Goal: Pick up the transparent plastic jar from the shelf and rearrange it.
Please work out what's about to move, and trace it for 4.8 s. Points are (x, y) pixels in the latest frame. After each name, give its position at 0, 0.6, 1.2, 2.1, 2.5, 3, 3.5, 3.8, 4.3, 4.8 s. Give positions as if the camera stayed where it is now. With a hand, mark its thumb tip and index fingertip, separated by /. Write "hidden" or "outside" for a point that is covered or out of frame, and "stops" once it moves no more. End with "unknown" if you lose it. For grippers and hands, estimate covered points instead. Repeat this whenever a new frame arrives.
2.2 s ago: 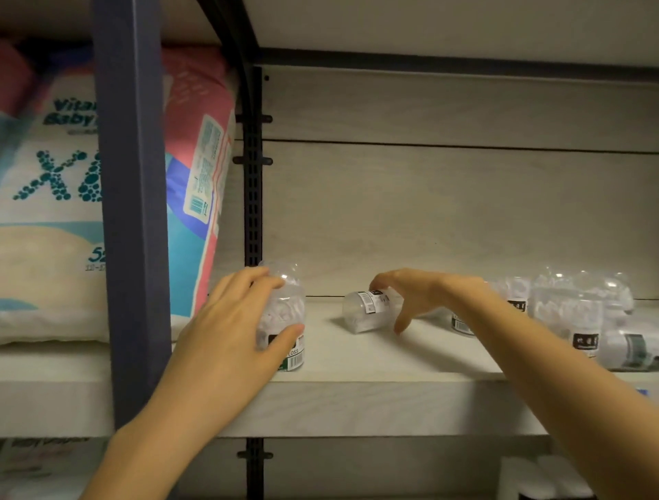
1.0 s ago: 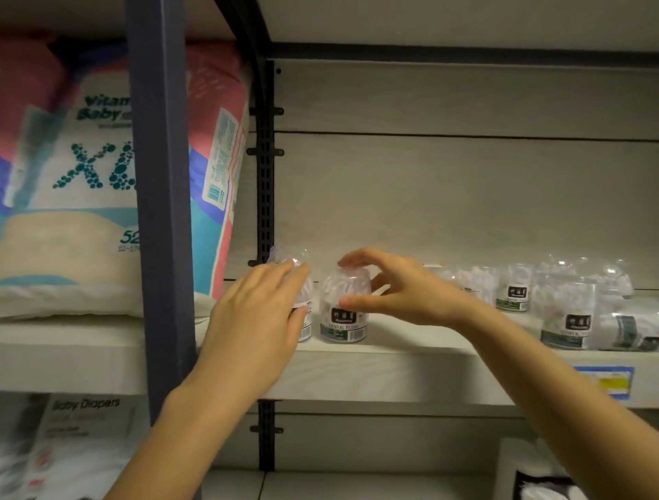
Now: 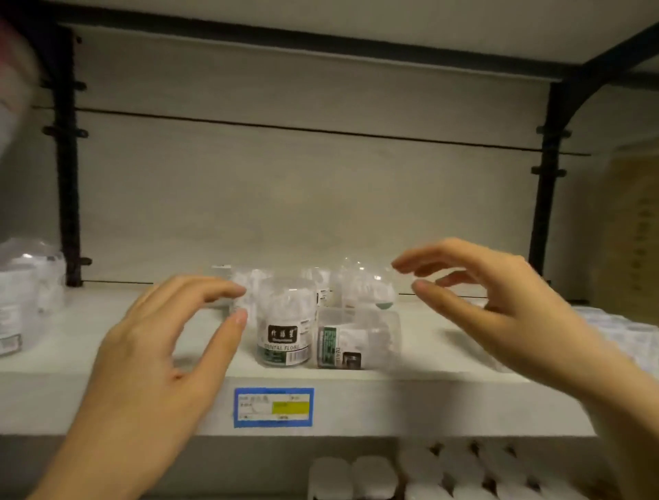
clear dental floss jar with black label: (285, 324) (290, 318) (339, 287) outside outside outside outside outside stops
clear dental floss jar with black label: (356, 339) (358, 332) (407, 298) outside outside outside stops
clear dental floss jar with black label: (324, 286) (324, 286) (324, 286) (324, 286) (324, 286) (324, 286) (324, 286) (324, 286) (324, 286) (311, 293)
left hand: (261, 317)/(263, 298) (322, 326)/(295, 285) (366, 299)/(358, 252) outside outside outside outside (12, 312)/(64, 271) (244, 282)/(273, 255) (273, 284)/(263, 266)
right hand: (409, 282)/(385, 269) (378, 361)/(367, 298) (432, 272)/(398, 254) outside outside outside outside/(10, 262) (174, 343)/(180, 316) (320, 245)/(308, 236) (313, 282)/(301, 262)

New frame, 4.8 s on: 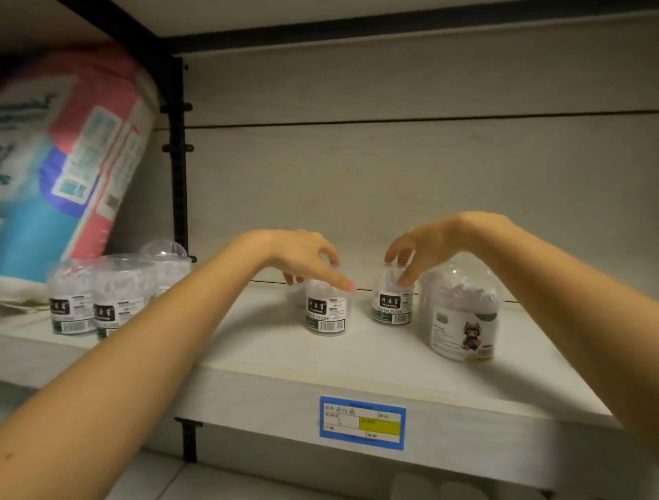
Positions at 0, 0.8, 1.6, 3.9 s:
clear dental floss jar with black label: (327, 303) (222, 242) (30, 293) (79, 300)
clear dental floss jar with black label: (393, 295) (367, 282) (27, 301) (129, 305)
bear-shaped clear jar with green cartoon: (167, 263) hidden hidden (177, 246)
left hand: (355, 285)/(344, 266) (240, 223)/(236, 179) (29, 268)/(58, 226) unknown
right hand: (396, 284)/(382, 262) (376, 278)/(343, 231) outside/(65, 231) (159, 223)/(188, 227)

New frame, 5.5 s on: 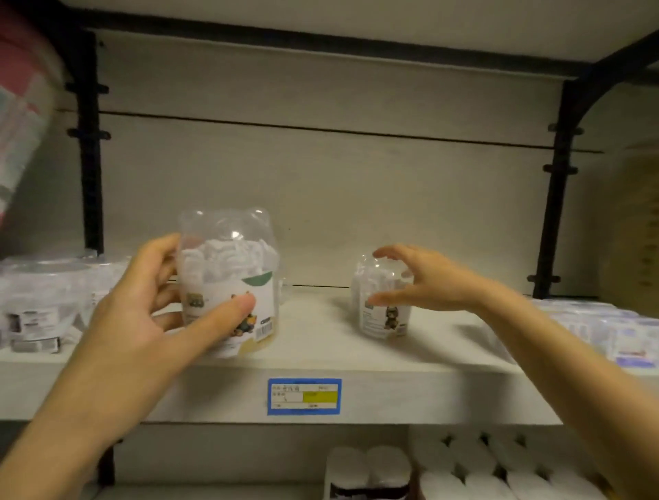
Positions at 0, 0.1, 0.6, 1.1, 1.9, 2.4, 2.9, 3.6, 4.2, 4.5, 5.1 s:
bear-shaped clear jar with green cartoon: (229, 281) (270, 280) (335, 307) (361, 313) (382, 316) stops
bear-shaped clear jar with green cartoon: (385, 299) (386, 299) (405, 307) (423, 314) (448, 320) stops
bear-shaped clear jar with white cartoon: (362, 283) (362, 283) (362, 283) (362, 283) (362, 283) (374, 259) (420, 220) (423, 219) (413, 210) (440, 222) (428, 276)
bear-shaped clear jar with white cartoon: hidden hidden (271, 279) (271, 279) (271, 279) (271, 279) (271, 279) (251, 218) (267, 197) (339, 214) (387, 275)
left hand: (260, 321)/(220, 226) (313, 310)/(271, 228) (352, 316)/(334, 266) (365, 309)/(368, 271) (302, 254)/(300, 261) (225, 268)/(228, 275) (243, 265)/(237, 256) (272, 224)/(266, 219) (310, 214)/(244, 169) (361, 222)/(313, 184) (387, 282)/(374, 277)
right hand: (368, 297)/(370, 251) (368, 303)/(366, 256) (405, 307)/(387, 259) (439, 303)/(408, 268) (415, 232)/(397, 226) (378, 270)/(353, 248) (422, 215)/(407, 190) (428, 212)/(415, 183) (409, 206)/(404, 174) (432, 217)/(427, 193) (419, 282)/(403, 267)

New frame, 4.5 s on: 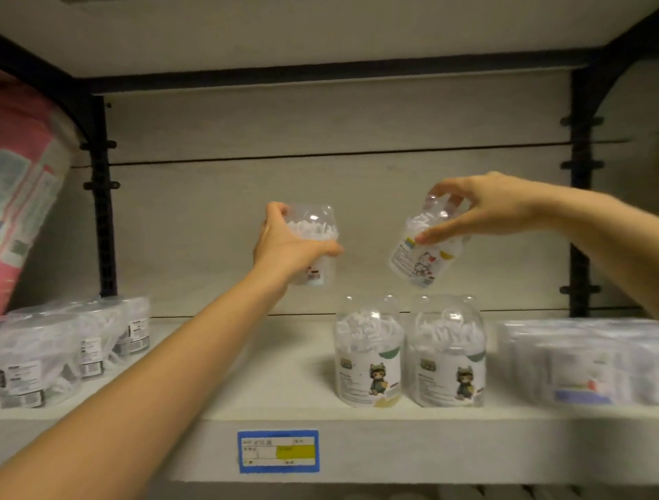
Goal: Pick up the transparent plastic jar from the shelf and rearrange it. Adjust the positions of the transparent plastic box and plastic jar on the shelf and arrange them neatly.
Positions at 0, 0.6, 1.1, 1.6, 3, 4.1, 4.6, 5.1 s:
bear-shaped clear jar with white cartoon: (429, 241) (432, 299) (426, 302) stops
bear-shaped clear jar with white cartoon: (311, 244) (371, 305) (374, 299) hidden hidden hidden hidden hidden
stack of clear floss boxes with purple labels: (564, 362) (564, 362) (564, 362) (564, 362) (253, 268) (114, 371) (100, 373) (100, 373)
left hand: (347, 247)/(298, 212) (385, 309)/(370, 304) (386, 291)/(369, 296) outside/(587, 287) (203, 298)/(235, 227) (98, 383)/(148, 337) (174, 258)/(200, 241) (621, 308)/(564, 276)
right hand: (415, 237)/(418, 209) (420, 307)/(404, 290) (438, 287)/(413, 275) outside/(639, 295) (255, 320)/(248, 228) (118, 385)/(160, 328) (186, 313)/(197, 276) (642, 365)/(573, 288)

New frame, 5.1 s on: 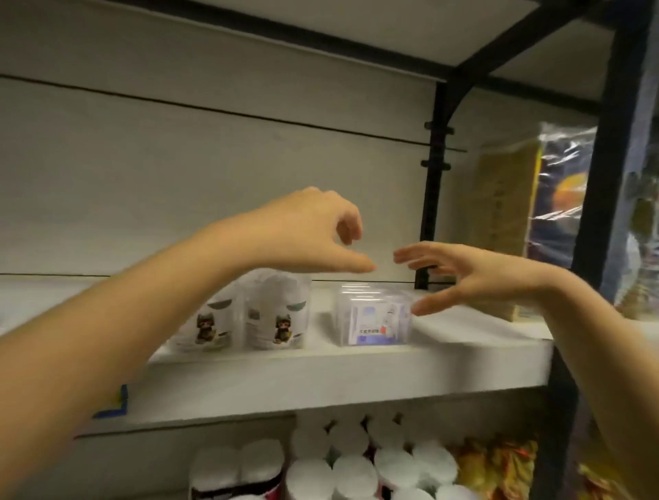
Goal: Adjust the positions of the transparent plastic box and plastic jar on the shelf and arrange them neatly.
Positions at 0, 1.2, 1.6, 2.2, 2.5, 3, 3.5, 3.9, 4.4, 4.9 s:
bear-shaped clear jar with green cartoon: (204, 318) (204, 318) (204, 318) (204, 318) (204, 318) (204, 318) (204, 318) (206, 305) (245, 303) (256, 304)
bear-shaped clear jar with green cartoon: (277, 310) (277, 310) (277, 310) (277, 310) (277, 310) (277, 310) (277, 310) (281, 304) (313, 302) (325, 304)
bear-shaped clear jar with white cartoon: (274, 263) (274, 263) (274, 263) (274, 263) (274, 263) (274, 263) (274, 263) (274, 262) (296, 261) (299, 263)
bear-shaped clear jar with white cartoon: hidden hidden hidden hidden hidden hidden (159, 279) (212, 259) (247, 260) (240, 282)
stack of clear floss boxes with purple labels: (373, 316) outside outside outside outside outside outside stops
left hand: (387, 264)/(368, 242) outside outside outside/(9, 297) outside/(4, 293) outside (186, 198)/(215, 208) (175, 221)/(232, 265) (220, 231)/(265, 275) (202, 211)/(210, 209)
right hand: (406, 311)/(384, 255) outside/(3, 130) outside outside/(63, 269) outside/(57, 272) outside/(30, 254) (266, 247)/(308, 227) (301, 244)/(265, 279) (327, 244)/(298, 277) (323, 203)/(317, 187)

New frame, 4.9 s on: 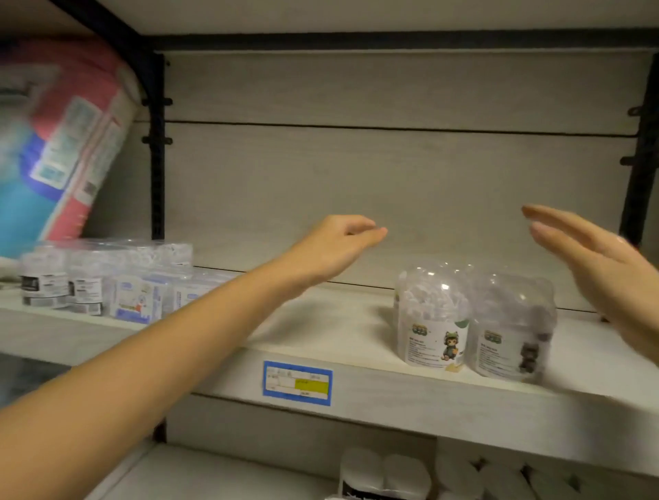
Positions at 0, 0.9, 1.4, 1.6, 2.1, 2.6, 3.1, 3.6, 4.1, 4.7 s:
clear dental floss jar with black label: (44, 278) (41, 275) (14, 254) outside (257, 254) (290, 310) (293, 312) (297, 314) (273, 316) hidden
clear dental floss jar with black label: (91, 283) (80, 281) (85, 267) (83, 210) (335, 257) (353, 311) (357, 318) (364, 320) hidden hidden
left hand: (387, 226)/(385, 223) (24, 261)/(77, 238) (27, 234)/(60, 221) outside/(53, 160) (285, 230)/(285, 215) (313, 287)/(311, 265) (310, 288)/(319, 271) (305, 276)/(319, 247) (56, 225)/(82, 220) (101, 253)/(114, 245)
right hand: (529, 218)/(509, 199) (44, 257)/(97, 235) (43, 244)/(101, 222) (51, 184)/(104, 165) (322, 237)/(335, 206) (347, 294)/(343, 261) (346, 297)/(345, 276) (345, 288)/(346, 265) (137, 231)/(146, 226) (107, 261)/(157, 248)

